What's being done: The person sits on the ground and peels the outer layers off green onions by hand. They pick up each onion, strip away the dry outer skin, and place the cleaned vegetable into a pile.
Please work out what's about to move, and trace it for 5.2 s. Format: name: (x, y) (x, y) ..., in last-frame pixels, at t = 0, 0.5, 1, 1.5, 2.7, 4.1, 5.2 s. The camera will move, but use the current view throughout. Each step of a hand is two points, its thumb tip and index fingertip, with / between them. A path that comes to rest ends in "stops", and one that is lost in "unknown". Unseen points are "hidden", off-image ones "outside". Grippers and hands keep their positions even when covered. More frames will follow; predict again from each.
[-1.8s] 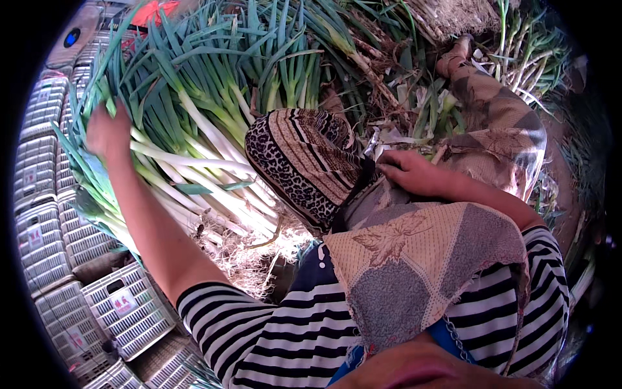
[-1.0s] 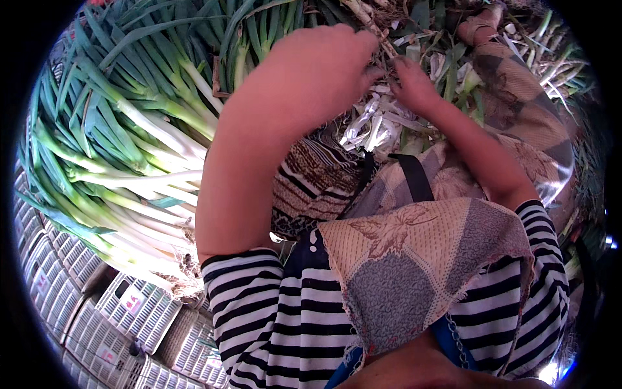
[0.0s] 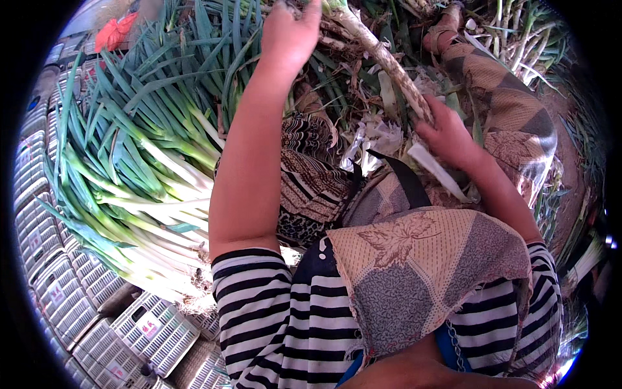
long green onion: (348, 19) (329, 31) (291, 43) (336, 34) (232, 58) (267, 61) (343, 39)
left hand: (321, 1)/(295, 2) outside outside outside (120, 52)/(152, 48) (168, 10)/(234, 8) outside/(336, 9)
right hand: (416, 122)/(417, 102) (356, 57)/(360, 24) (261, 15)/(258, 12) (328, 7)/(319, 4) (401, 81)/(405, 63) (333, 97)/(327, 83) (388, 29)/(365, 22)

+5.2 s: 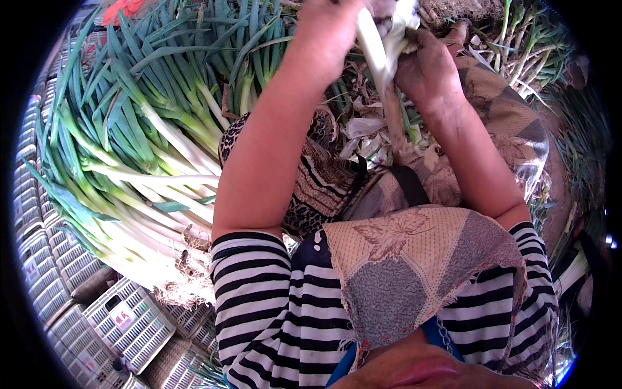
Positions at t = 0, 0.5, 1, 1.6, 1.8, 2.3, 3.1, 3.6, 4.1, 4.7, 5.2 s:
long green onion: (367, 29) (238, 36) (208, 55) (320, 11) (353, 12) (166, 50) hidden hidden hidden hidden hidden
left hand: outside/(364, 2) (184, 12)/(195, 15) (167, 31)/(179, 32) outside (368, 4)/(370, 16) (126, 22)/(140, 23) (204, 82)/(204, 64) (344, 76)/(340, 59) (345, 120)/(347, 100) (360, 102)/(359, 82) (391, 50)/(365, 40)
right hand: (405, 28)/(385, 19) (437, 105)/(414, 105) (493, 178)/(497, 159) (376, 139)/(376, 136) (398, 138)/(405, 128) (413, 149)/(409, 150) (386, 165)/(387, 156) (402, 155)/(400, 146) (365, 64)/(367, 61) (357, 46)/(362, 41) (471, 137)/(463, 126)

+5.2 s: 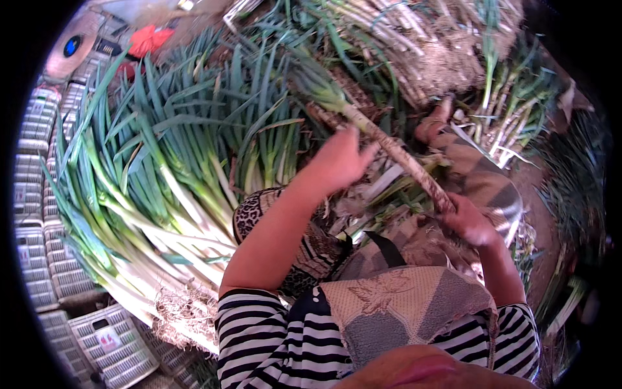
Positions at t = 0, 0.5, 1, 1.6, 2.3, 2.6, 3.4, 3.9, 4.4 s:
long green onion: (358, 119) (311, 126) (294, 122) (271, 112) (229, 175) (204, 186) (293, 130) (306, 147) (294, 143)
left hand: (378, 145)/(359, 132) (284, 62)/(301, 62) (260, 89)/(299, 81) (219, 92)/(241, 82) (301, 122)/(319, 128) (375, 179)/(372, 171) (285, 88)/(278, 88) (356, 148)/(352, 128) (320, 133)/(321, 124)
right hand: (442, 220)/(437, 209) (405, 242)/(409, 220) (312, 120)/(315, 111) (402, 197)/(404, 182) (388, 219)/(384, 233) (372, 212)/(367, 217) (387, 201)/(395, 184) (399, 183)/(379, 194) (375, 180)/(375, 175)

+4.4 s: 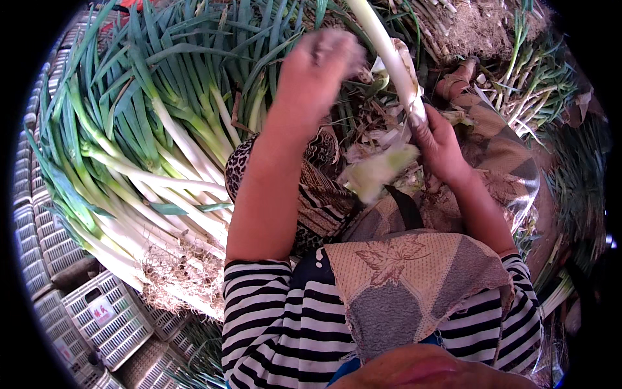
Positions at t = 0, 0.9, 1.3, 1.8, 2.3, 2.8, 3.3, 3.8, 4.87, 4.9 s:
long green onion: (369, 21) (329, 85) (355, 69) (311, 64) (317, 50) (360, 68) (328, 65) (277, 71) (331, 91) (331, 92)
left hand: (360, 49)/(354, 47) (307, 18)/(311, 57) (349, 33)/(349, 38) (252, 3)/(264, 21) outside/(245, 15) outside outside/(303, 16) (199, 17)/(212, 33) outside/(310, 6) outside/(310, 3)
right hand: (409, 119)/(405, 115) (367, 112)/(369, 122) (412, 79)/(396, 81) (450, 152)/(437, 151) (477, 199)/(489, 175) (394, 115)/(357, 135) (405, 86)/(380, 106) (448, 167)/(451, 162) (370, 177)/(371, 161) (370, 178)/(371, 162)

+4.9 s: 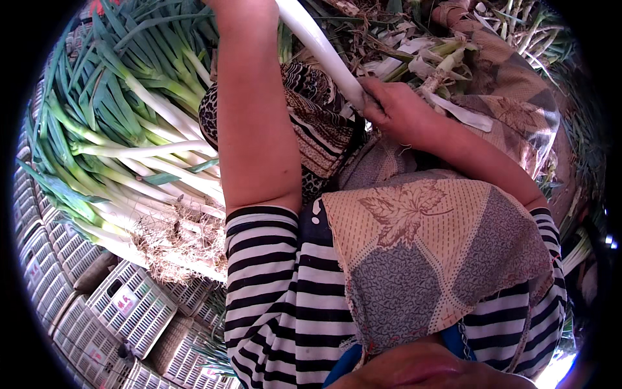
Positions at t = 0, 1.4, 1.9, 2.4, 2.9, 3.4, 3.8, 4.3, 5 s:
long green onion: (290, 12) (77, 217) (80, 220) hidden hidden hidden hidden hidden hidden
left hand: outside (42, 170)/(33, 181) outside (300, 47)/(300, 31) (335, 44)/(336, 24) (373, 42)/(351, 38) outside outside outside/(404, 22)
right hand: (363, 106)/(363, 90) (399, 104)/(401, 100) (406, 101)/(408, 99) (355, 25)/(359, 12) (356, 14)/(359, 5) (466, 69)/(461, 55) (473, 151)/(478, 114) (422, 87)/(433, 49) (440, 34)/(420, 27)

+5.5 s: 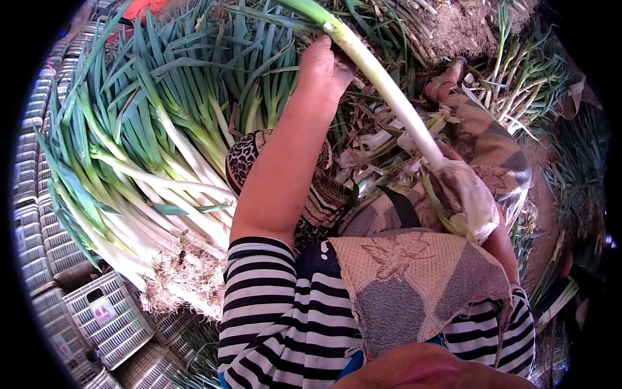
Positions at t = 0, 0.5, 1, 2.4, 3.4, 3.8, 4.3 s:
thick green onion: (358, 51) (282, 63) (297, 78) (273, 96) (258, 93) (263, 96) (270, 97)
left hand: (317, 36)/(333, 36) (388, 89)/(396, 84) (372, 103)/(376, 96) (212, 35)/(217, 47) (161, 45)/(193, 57) (168, 42)/(212, 62) (150, 58)/(191, 75)
right hand: (435, 177)/(427, 152) (427, 182)/(426, 159) (407, 147)/(406, 134) (460, 206)/(455, 212) (344, 169)/(333, 147) (345, 166)/(342, 161) (342, 166)/(327, 176)

